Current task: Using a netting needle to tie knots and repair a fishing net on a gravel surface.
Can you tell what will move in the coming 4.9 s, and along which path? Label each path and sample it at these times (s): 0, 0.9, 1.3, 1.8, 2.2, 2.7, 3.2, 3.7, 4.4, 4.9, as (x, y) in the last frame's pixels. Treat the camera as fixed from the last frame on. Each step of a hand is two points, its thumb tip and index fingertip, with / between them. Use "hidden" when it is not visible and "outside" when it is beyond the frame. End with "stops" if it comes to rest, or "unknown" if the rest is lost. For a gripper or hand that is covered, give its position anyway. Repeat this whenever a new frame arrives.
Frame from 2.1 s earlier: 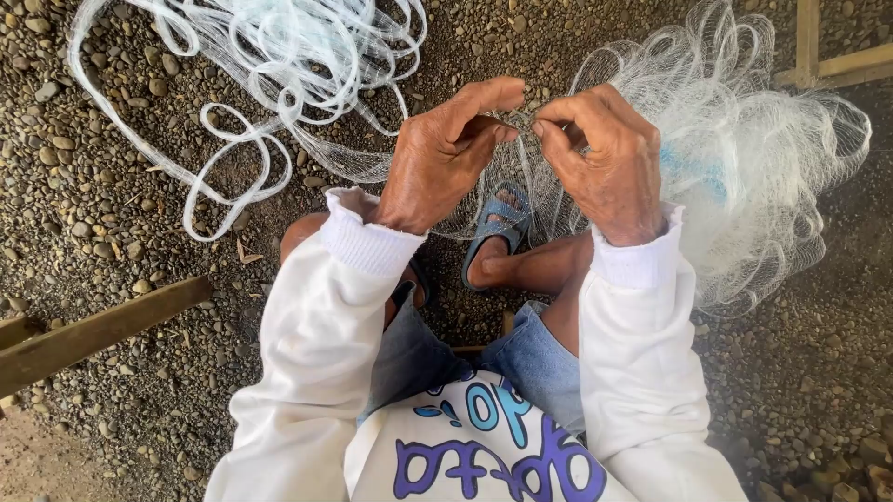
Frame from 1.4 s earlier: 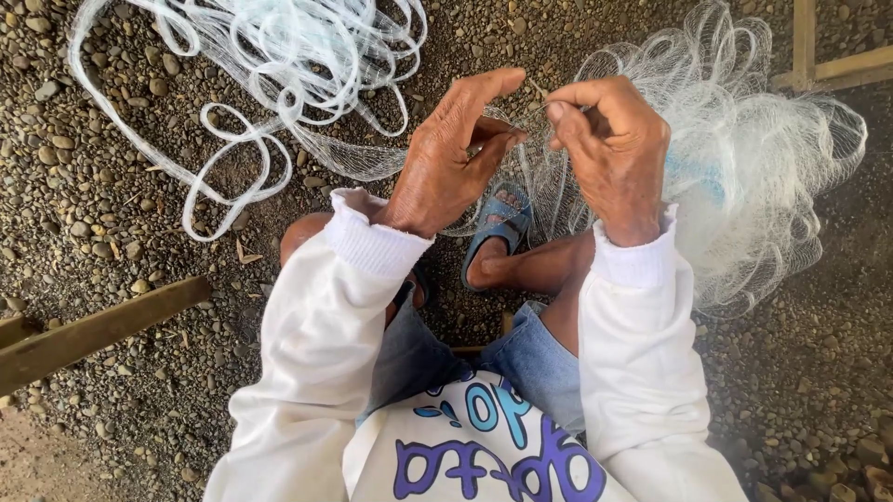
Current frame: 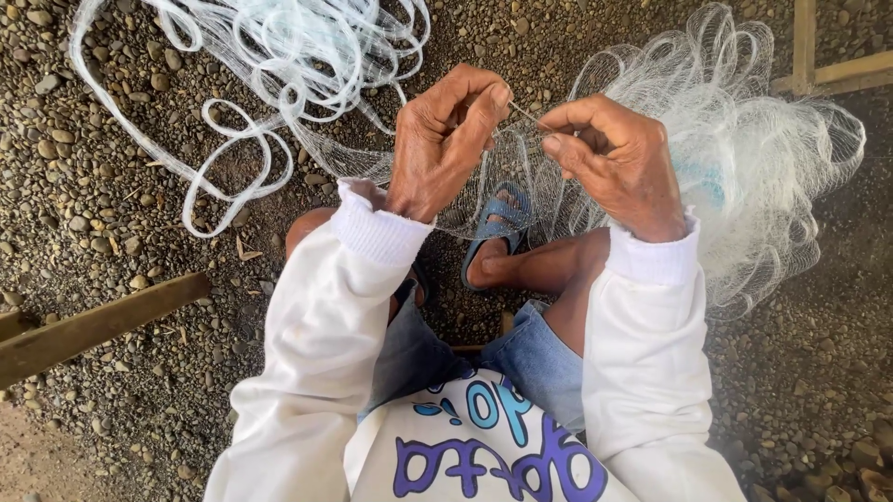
thin netting needle with line: (522, 112) (571, 69) (581, 69) (570, 67) (553, 75) (560, 78) (574, 70) (572, 72) (558, 80) (547, 84)
white nylon fishing net: (533, 167) (556, 164) (556, 162) (545, 163) stops
left hand: (502, 93)/(507, 111) (542, 156)/(542, 136) (525, 133)/(535, 129) (512, 117)/(522, 113) (505, 102)/(521, 105) (499, 98)/(511, 109) (502, 99)/(514, 113) (501, 97)/(513, 111) (500, 95)/(511, 107) (506, 102)/(517, 113)
right hand: (539, 140)/(541, 126) (593, 103)/(579, 107) (597, 99)/(594, 94) (590, 102)/(577, 110) (578, 115)/(566, 113) (581, 110)/(566, 110) (594, 105)/(575, 109) (592, 103)/(569, 107) (580, 113)/(566, 110) (569, 116)/(561, 108)

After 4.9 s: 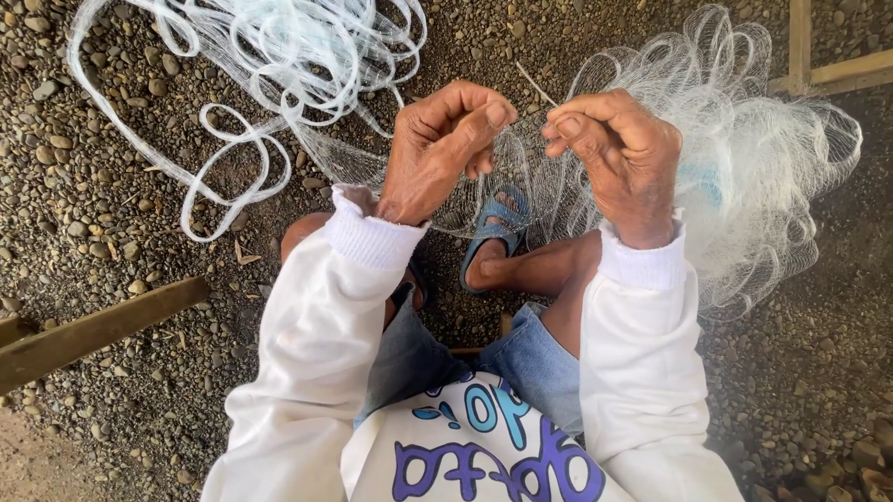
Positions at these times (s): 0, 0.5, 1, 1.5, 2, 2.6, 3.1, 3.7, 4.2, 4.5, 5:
thin netting needle with line: (540, 89) (515, 108) (522, 117) (521, 115) (512, 112) (492, 93) (496, 90) (497, 93) (495, 92) (491, 91) (499, 92)
white nylon fishing net: (533, 170) (529, 176) (536, 177) (541, 175) (542, 171) (548, 166) (549, 159) (552, 160) (557, 161) (566, 160) (573, 160)
left hand: (499, 108)/(511, 118) (518, 108)/(528, 110) (502, 102)/(517, 110) (502, 100)/(516, 105) (497, 97)/(509, 104) (457, 74)/(472, 80) (463, 76)/(473, 76) (464, 77)/(473, 81) (460, 74)/(470, 78) stops
right hand: (562, 121)/(554, 113) (551, 142)/(535, 129) (576, 113)/(552, 113) (581, 112)/(549, 117) (573, 108)/(538, 108) (573, 146)/(566, 139) (606, 122)/(598, 120) (612, 115)/(611, 103) (618, 117)/(618, 104) (633, 110)/(618, 104) (649, 106)/(622, 106)

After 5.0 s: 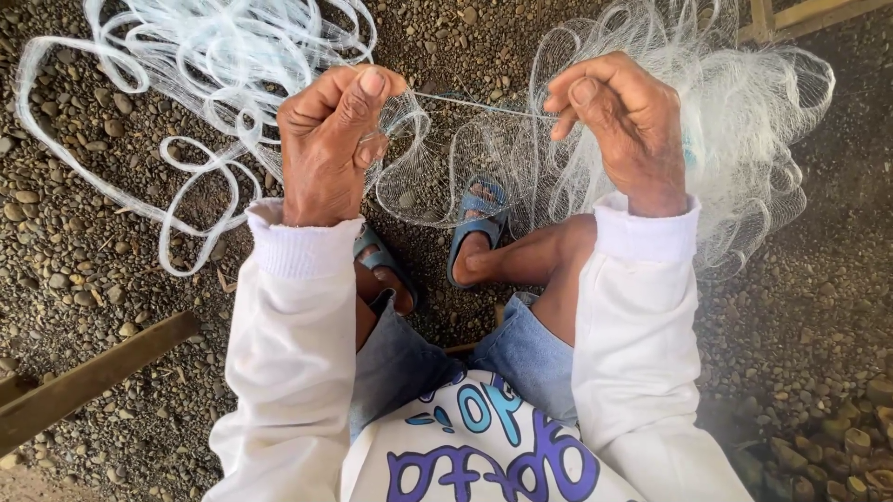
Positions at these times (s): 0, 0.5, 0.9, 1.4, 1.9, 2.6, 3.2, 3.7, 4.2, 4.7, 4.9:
thin netting needle with line: (420, 95) (398, 83) (388, 75) (388, 79) (400, 91) (410, 97) (413, 97) (423, 104) stops
white nylon fishing net: (508, 153) (513, 153) (516, 154) (511, 155) (503, 158) (478, 165) (474, 167) (464, 167) stops
left hand: (375, 78)/(393, 83) (352, 66)/(368, 77) (338, 60)/(355, 72) (337, 65)/(355, 79) (354, 72)/(370, 82) (374, 84)/(388, 86) (379, 82)/(394, 92) (394, 88)/(410, 96) stops
right hand: (576, 88)/(553, 90) (564, 86)/(539, 97) (559, 87)/(541, 99) (557, 91)/(538, 100) (546, 95)/(530, 105) (505, 131)/(495, 134) (492, 135)/(485, 130) (473, 138)/(465, 125) (472, 137)/(463, 129) (476, 135)/(472, 137) (478, 132)/(473, 134)

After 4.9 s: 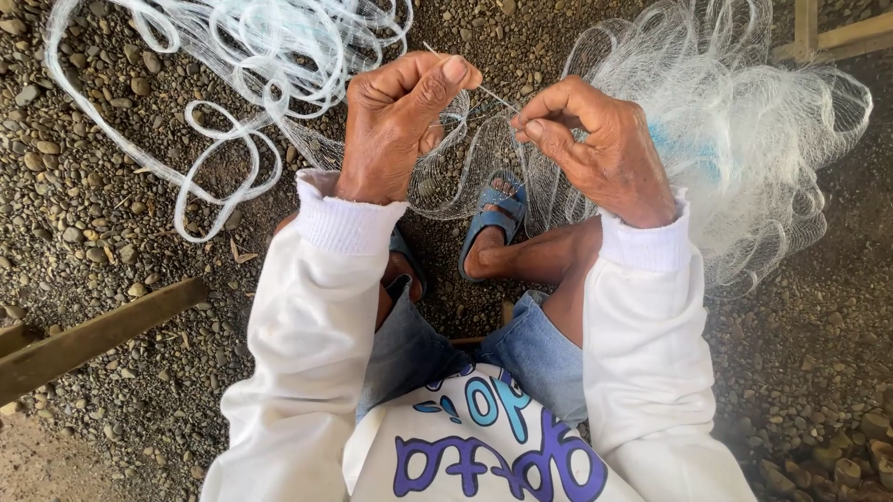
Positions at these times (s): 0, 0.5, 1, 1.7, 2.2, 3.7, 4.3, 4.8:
thin netting needle with line: (481, 88) (486, 92) (488, 93) (492, 96) (494, 95) (497, 101) (479, 89) (478, 89)
left hand: (456, 67)/(469, 78) (463, 70)/(477, 84) (466, 72)/(480, 87) (468, 75)/(482, 90) (473, 82)/(490, 83) (503, 117)/(518, 110) (494, 103)/(505, 98) (490, 103)/(505, 98)
right hand: (529, 122)/(522, 123) (527, 123)/(520, 121) (538, 107)/(544, 101) (507, 112)/(516, 112) (520, 110)/(525, 116) (524, 128)/(519, 124) (522, 143)/(516, 138) (515, 156)/(513, 153)

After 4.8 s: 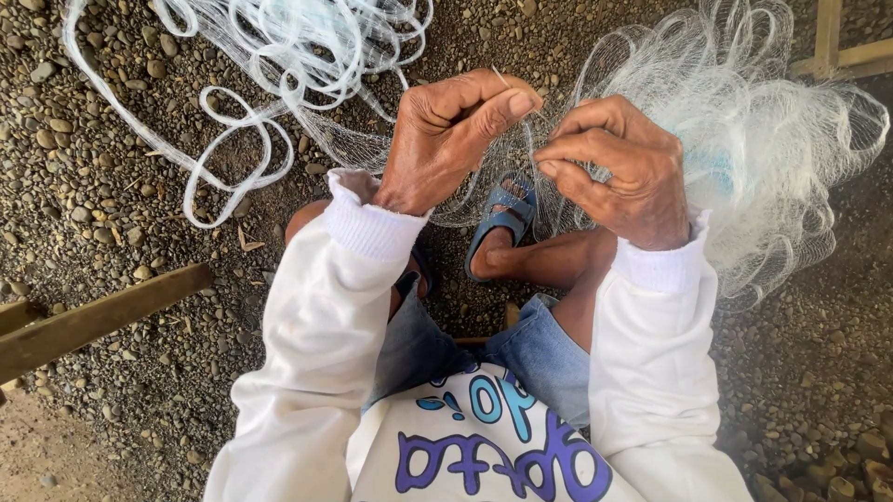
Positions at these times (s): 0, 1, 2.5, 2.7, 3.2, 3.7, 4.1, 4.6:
thin netting needle with line: (511, 88) (524, 107) (563, 79) (559, 82) (533, 91) (526, 112) stops
white nylon fishing net: (532, 167) (543, 192) (538, 165) (539, 165) (533, 167) (531, 167) (529, 166) (539, 183)
left hand: (523, 103)/(537, 99) (533, 128)/(542, 113) (506, 125)/(509, 124) (506, 120)/(512, 120) (508, 105)/(516, 110) (501, 101)/(510, 97) (497, 102)/(509, 97) (530, 136)/(546, 104)
right hand: (541, 157)/(540, 155) (542, 149)/(532, 126) (566, 115)/(562, 106) (564, 118)/(561, 106) (552, 127)/(546, 111) (557, 131)/(541, 123) (557, 134)/(542, 133) (549, 131)/(538, 134)

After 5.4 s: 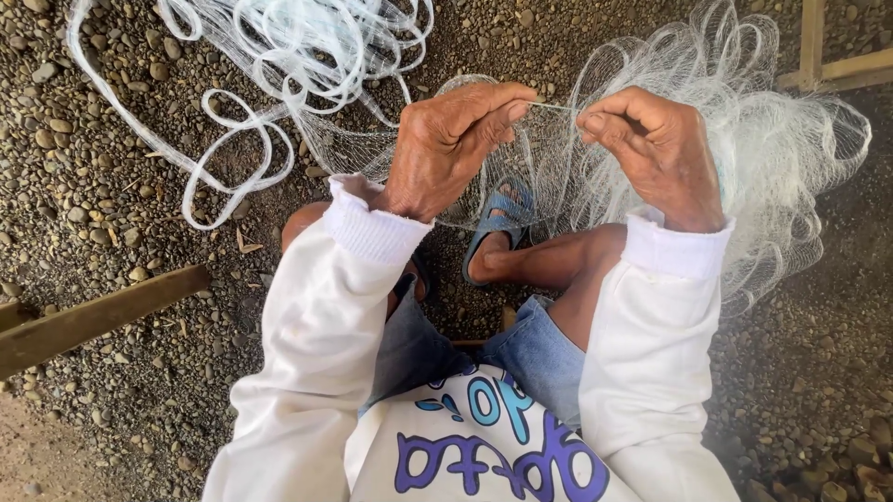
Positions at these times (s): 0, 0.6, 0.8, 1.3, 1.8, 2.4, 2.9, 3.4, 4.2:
thin netting needle with line: (553, 106) (535, 102) (559, 88) (591, 69) (601, 65) (585, 71) (562, 86) (534, 96) (532, 97)
left hand: (520, 114)/(534, 92) (534, 122)/(543, 90) (502, 132)/(532, 102) (507, 107)/(508, 92) (533, 130)/(541, 133) (524, 111)/(530, 108) (512, 93)/(525, 102) (505, 92)/(517, 93) (495, 98)/(510, 69)
right hand: (586, 118)/(581, 119) (550, 120)/(544, 113) (570, 105)/(564, 103) (595, 91)/(587, 97) (601, 90)/(596, 98) (590, 96)/(589, 100) (579, 106)/(575, 103) (563, 100)/(555, 105) (558, 103)/(554, 112)

